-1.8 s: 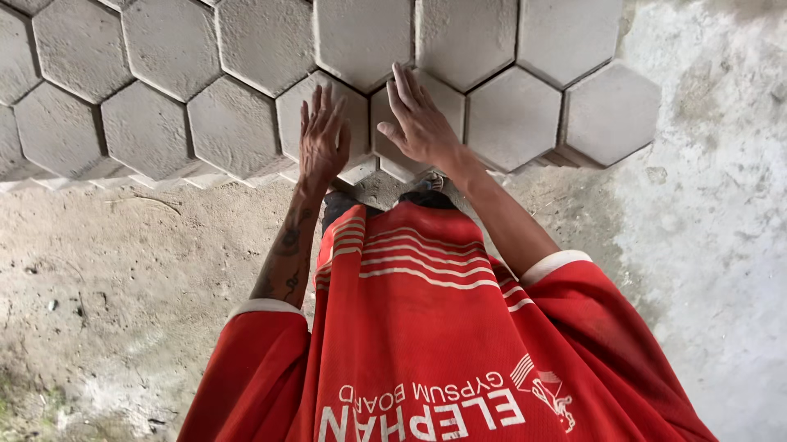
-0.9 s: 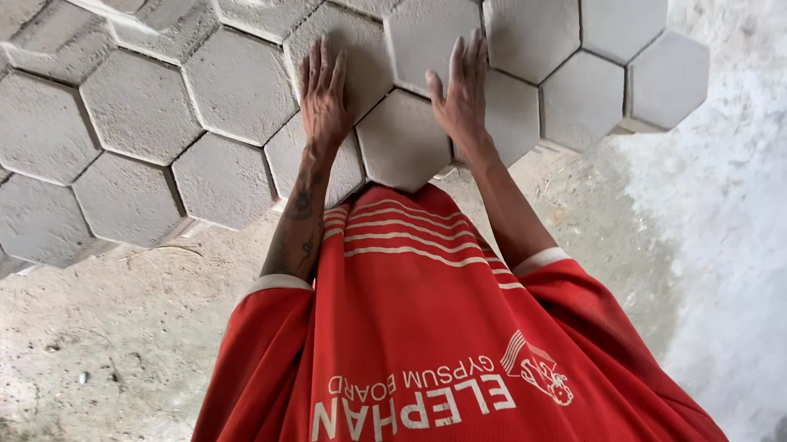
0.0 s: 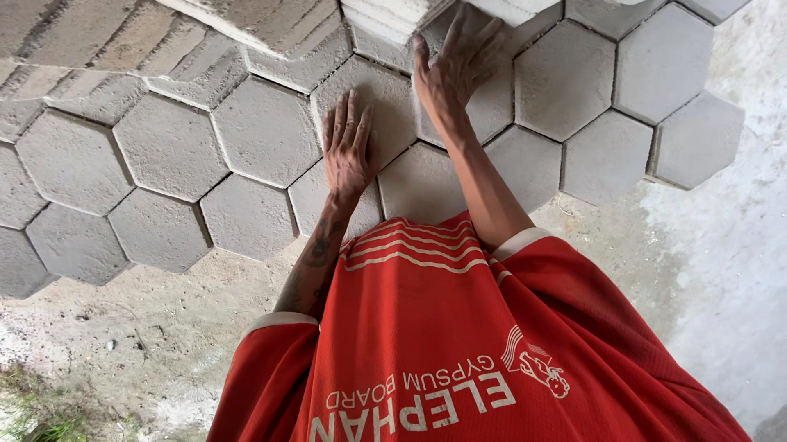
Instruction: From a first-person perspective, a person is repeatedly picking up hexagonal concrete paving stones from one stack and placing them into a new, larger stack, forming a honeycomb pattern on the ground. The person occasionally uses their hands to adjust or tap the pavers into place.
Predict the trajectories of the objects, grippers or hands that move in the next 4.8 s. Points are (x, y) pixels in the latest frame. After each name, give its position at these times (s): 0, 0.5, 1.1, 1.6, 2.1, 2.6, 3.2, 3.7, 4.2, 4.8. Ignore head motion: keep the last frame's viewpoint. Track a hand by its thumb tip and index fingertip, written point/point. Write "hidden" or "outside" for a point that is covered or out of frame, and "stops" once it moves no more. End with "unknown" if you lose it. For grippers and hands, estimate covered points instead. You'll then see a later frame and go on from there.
left hand: (371, 130)/(369, 105) (367, 129)/(366, 105) (332, 132)/(328, 106) (327, 130)/(301, 102) (323, 139)/(301, 111) (273, 137)/(255, 110) (265, 131)/(250, 107) (262, 133)/(253, 110) stops
right hand: (417, 37)/(468, 9) (422, 60)/(426, 27) (412, 66)/(439, 34) (384, 85)/(418, 44) (343, 103)/(368, 68) (336, 126)/(358, 85) (282, 106)/(286, 86) (321, 87)/(318, 54) (337, 66)/(348, 33) (332, 67)/(344, 40)

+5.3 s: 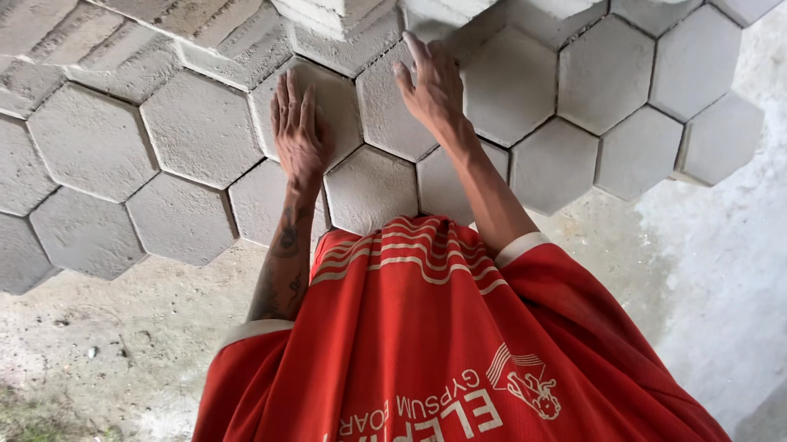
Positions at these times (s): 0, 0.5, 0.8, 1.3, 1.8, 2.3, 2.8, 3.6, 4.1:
left hand: (315, 109)/(313, 86) (313, 108)/(312, 84) (312, 107)/(311, 85) (312, 111)/(313, 87) (314, 123)/(309, 92) (282, 150)/(271, 118) (280, 156)/(270, 128) (269, 174)/(251, 133) (253, 157)/(245, 121)
right hand: (399, 63)/(409, 32) (362, 69)/(392, 32) (352, 86)/(353, 44) (363, 103)/(384, 60) (355, 126)/(382, 91) (362, 131)/(384, 98) (364, 139)/(382, 106) (355, 144)/(373, 108) (347, 117)/(367, 93)

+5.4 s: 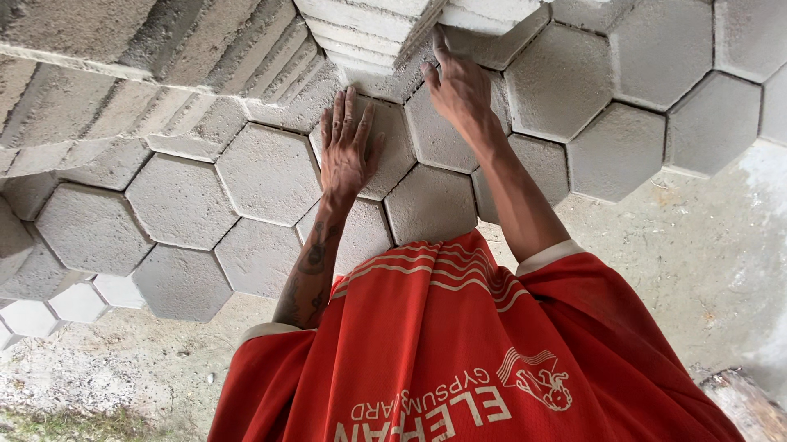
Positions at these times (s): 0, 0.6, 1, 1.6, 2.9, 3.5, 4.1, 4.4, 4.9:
left hand: (382, 133)/(372, 103) (381, 133)/(373, 104) (380, 133)/(372, 103) (380, 133)/(371, 101) (353, 141)/(344, 112) (287, 177)/(272, 154) (281, 177)/(274, 157) (280, 176)/(274, 156) (276, 183)/(262, 160)
right hand: (427, 62)/(441, 23) (426, 68)/(433, 29) (432, 64)/(436, 48) (427, 80)/(420, 53) (393, 94)/(405, 62) (333, 110)/(368, 73) (330, 105)/(331, 63) (327, 102)/(333, 61) (326, 108)/(330, 73)

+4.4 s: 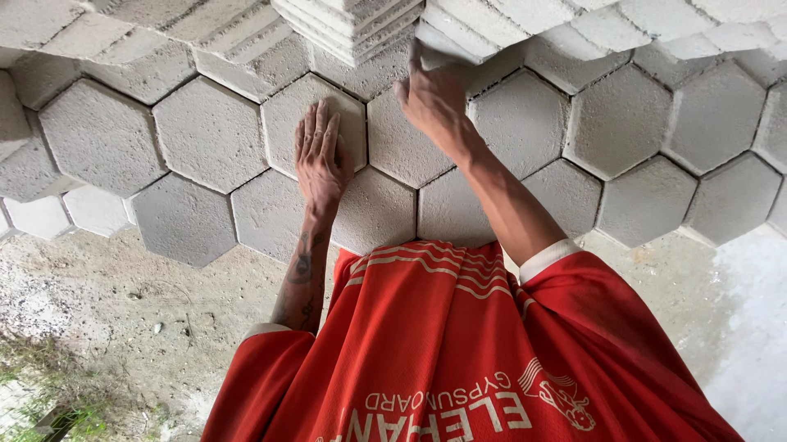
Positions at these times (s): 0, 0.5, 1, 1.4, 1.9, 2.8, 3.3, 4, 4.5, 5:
left hand: (337, 137)/(338, 115) (327, 143)/(323, 116) (306, 150)/(298, 124) (301, 150)/(297, 124) (291, 144)/(280, 118) (276, 202)/(250, 138) (258, 153)/(244, 110) (232, 138)/(205, 103) (226, 134)/(202, 102) (220, 135)/(201, 102)
right hand: (399, 77)/(418, 37) (397, 82)/(412, 48) (400, 122)/(406, 89) (387, 130)/(402, 88) (340, 150)/(361, 135) (351, 163)/(384, 142) (330, 101)/(359, 66) (263, 102)/(308, 65) (255, 89)/(277, 50) (233, 117)/(231, 72)

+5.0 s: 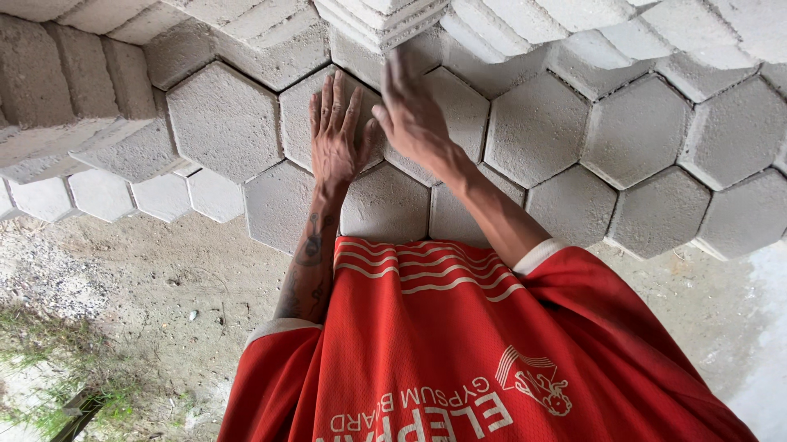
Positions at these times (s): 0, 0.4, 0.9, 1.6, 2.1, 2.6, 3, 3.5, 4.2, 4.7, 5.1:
left hand: (370, 120)/(358, 87) (345, 121)/(346, 97) (276, 139)/(267, 116) (280, 136)/(262, 107) (277, 135)/(260, 107) (278, 141)/(260, 112) (283, 154)/(265, 127) (322, 249)/(309, 225) (307, 274)/(297, 249) (282, 269)/(264, 236) (293, 255)/(282, 227)
right hand: (376, 103)/(386, 58) (384, 107)/(392, 67) (344, 129)/(356, 81) (330, 115)/(336, 65) (307, 94)/(312, 41) (311, 124)/(310, 71) (343, 197)/(348, 155) (355, 229)/(363, 198) (365, 256)/(407, 246) (345, 270)/(391, 256) (353, 211)/(384, 189)

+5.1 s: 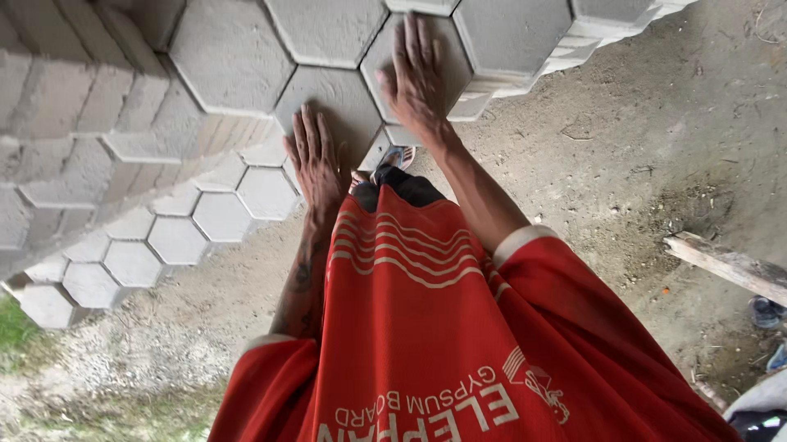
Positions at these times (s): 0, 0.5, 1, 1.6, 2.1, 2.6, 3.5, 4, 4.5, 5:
left hand: (344, 144)/(320, 114) (345, 28)/outside outside (375, 72)/(373, 32) (341, 110)/(321, 74) (374, 169)/(371, 129) (352, 162)/(349, 125) (399, 159)/(395, 129) (416, 125)/(394, 84) (430, 124)/(427, 97)
right hand: (380, 68)/(399, 25) (423, 94)/(454, 55) (419, 28)/outside (429, 21)/outside (417, 64)/(433, 23) (407, 100)/(408, 64) (427, 134)/(430, 100) (453, 76)/(468, 24) (485, 47)/(478, 11) (488, 35)/outside

